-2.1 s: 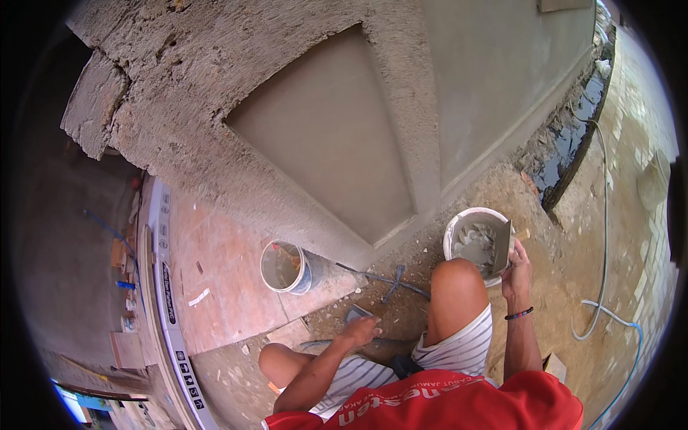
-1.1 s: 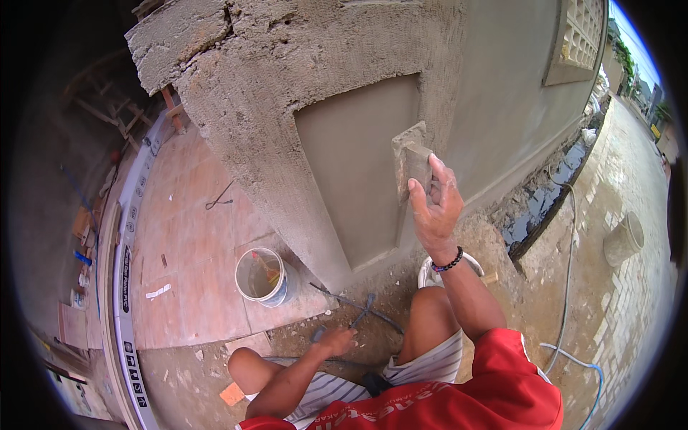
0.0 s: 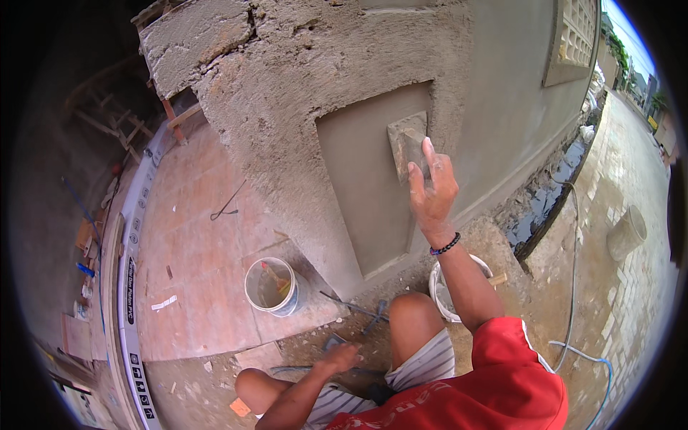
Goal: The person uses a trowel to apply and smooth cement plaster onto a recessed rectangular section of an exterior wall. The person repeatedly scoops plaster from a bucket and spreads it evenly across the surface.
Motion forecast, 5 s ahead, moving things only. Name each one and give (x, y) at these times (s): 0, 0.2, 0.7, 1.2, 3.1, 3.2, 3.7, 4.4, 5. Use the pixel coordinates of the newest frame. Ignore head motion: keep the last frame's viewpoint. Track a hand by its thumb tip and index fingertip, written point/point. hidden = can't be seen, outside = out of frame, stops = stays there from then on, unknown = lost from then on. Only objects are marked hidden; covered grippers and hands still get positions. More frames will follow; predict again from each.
small rectangular plastering float: (410, 145) (411, 208) (411, 166) (414, 133) (479, 278) (480, 277) (480, 279) (485, 276) (484, 275)
left hand: (361, 359)/(357, 349) (360, 358)/(357, 347) (365, 358)/(363, 345) (365, 357)/(363, 346) (357, 316)/(369, 295) (359, 323)/(369, 304) (358, 350)/(364, 339) (370, 359)/(377, 351) (373, 352)/(377, 347)
right hand: (418, 168)/(426, 141) (419, 221)/(427, 200) (417, 185)/(425, 162) (426, 159)/(435, 129) (483, 284)/(487, 271) stops

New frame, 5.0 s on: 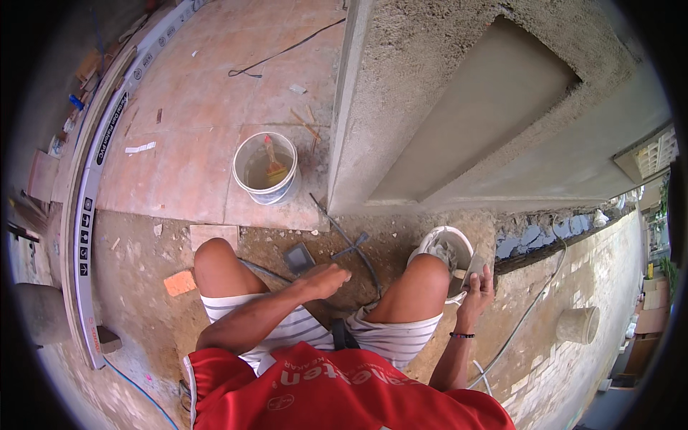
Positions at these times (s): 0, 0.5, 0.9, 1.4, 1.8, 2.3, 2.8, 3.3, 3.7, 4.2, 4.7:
small rectangular plastering float: (476, 269) (468, 269) (460, 268) (458, 258) (463, 255) (455, 254) (459, 268) (466, 274) (468, 278) (462, 270) (468, 275)
left hand: (337, 283)/(343, 280) (334, 279)/(336, 276) (323, 280)/(332, 269) unknown
right hand: (474, 274)/(483, 265) (468, 276)/(477, 268) (460, 275)/(468, 266) (457, 267)/(466, 260) (458, 263)/(468, 254) (456, 265)/(465, 257) (457, 279)/(464, 270) (467, 283)/(473, 275) (470, 287)/(475, 280) (464, 278)/(469, 270) (469, 281)/(476, 274)

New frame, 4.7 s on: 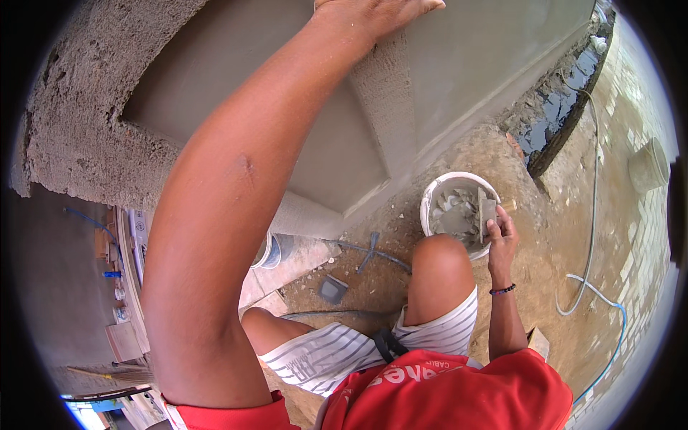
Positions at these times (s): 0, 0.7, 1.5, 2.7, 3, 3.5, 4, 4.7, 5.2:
small rectangular plastering float: (487, 215) (492, 213) (490, 214) (476, 190) stops
left hand: (447, 1)/outside (488, 70)/(498, 6) (327, 273)/(332, 241) (328, 304)/(322, 288) stops
right hand: (491, 221)/(496, 208) (495, 221)/(500, 207) (503, 219)/(503, 207) (477, 197)/(478, 195) (476, 204)/(479, 203) (475, 208)/(477, 207) (474, 208)/(476, 206) stops

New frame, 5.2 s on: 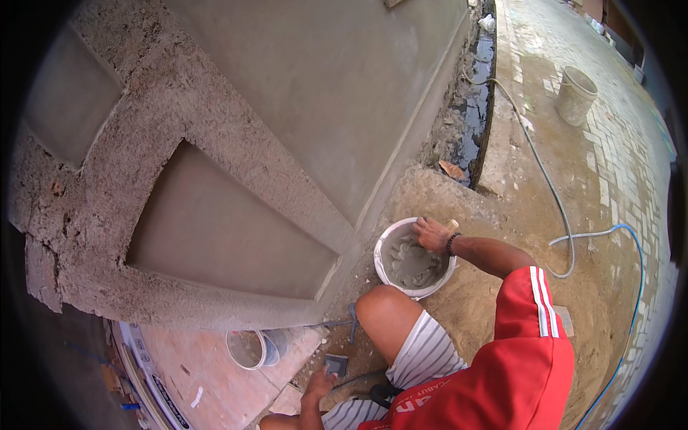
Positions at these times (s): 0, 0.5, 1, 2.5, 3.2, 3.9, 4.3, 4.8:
left hand: (336, 375)/(326, 366) (339, 379)/(334, 380) (343, 363)/(341, 361) (351, 358)/(345, 348) (358, 353)/(353, 342) (360, 351)/(356, 338) (367, 344)/(363, 335) (369, 342)/(365, 333)
right hand: (423, 243)/(424, 241) (428, 278)/(437, 280) (430, 281)/(440, 281) (390, 324)/(381, 318) (396, 313)/(388, 308) (395, 309)/(387, 304) (398, 302)/(393, 295) (401, 298)/(395, 292)

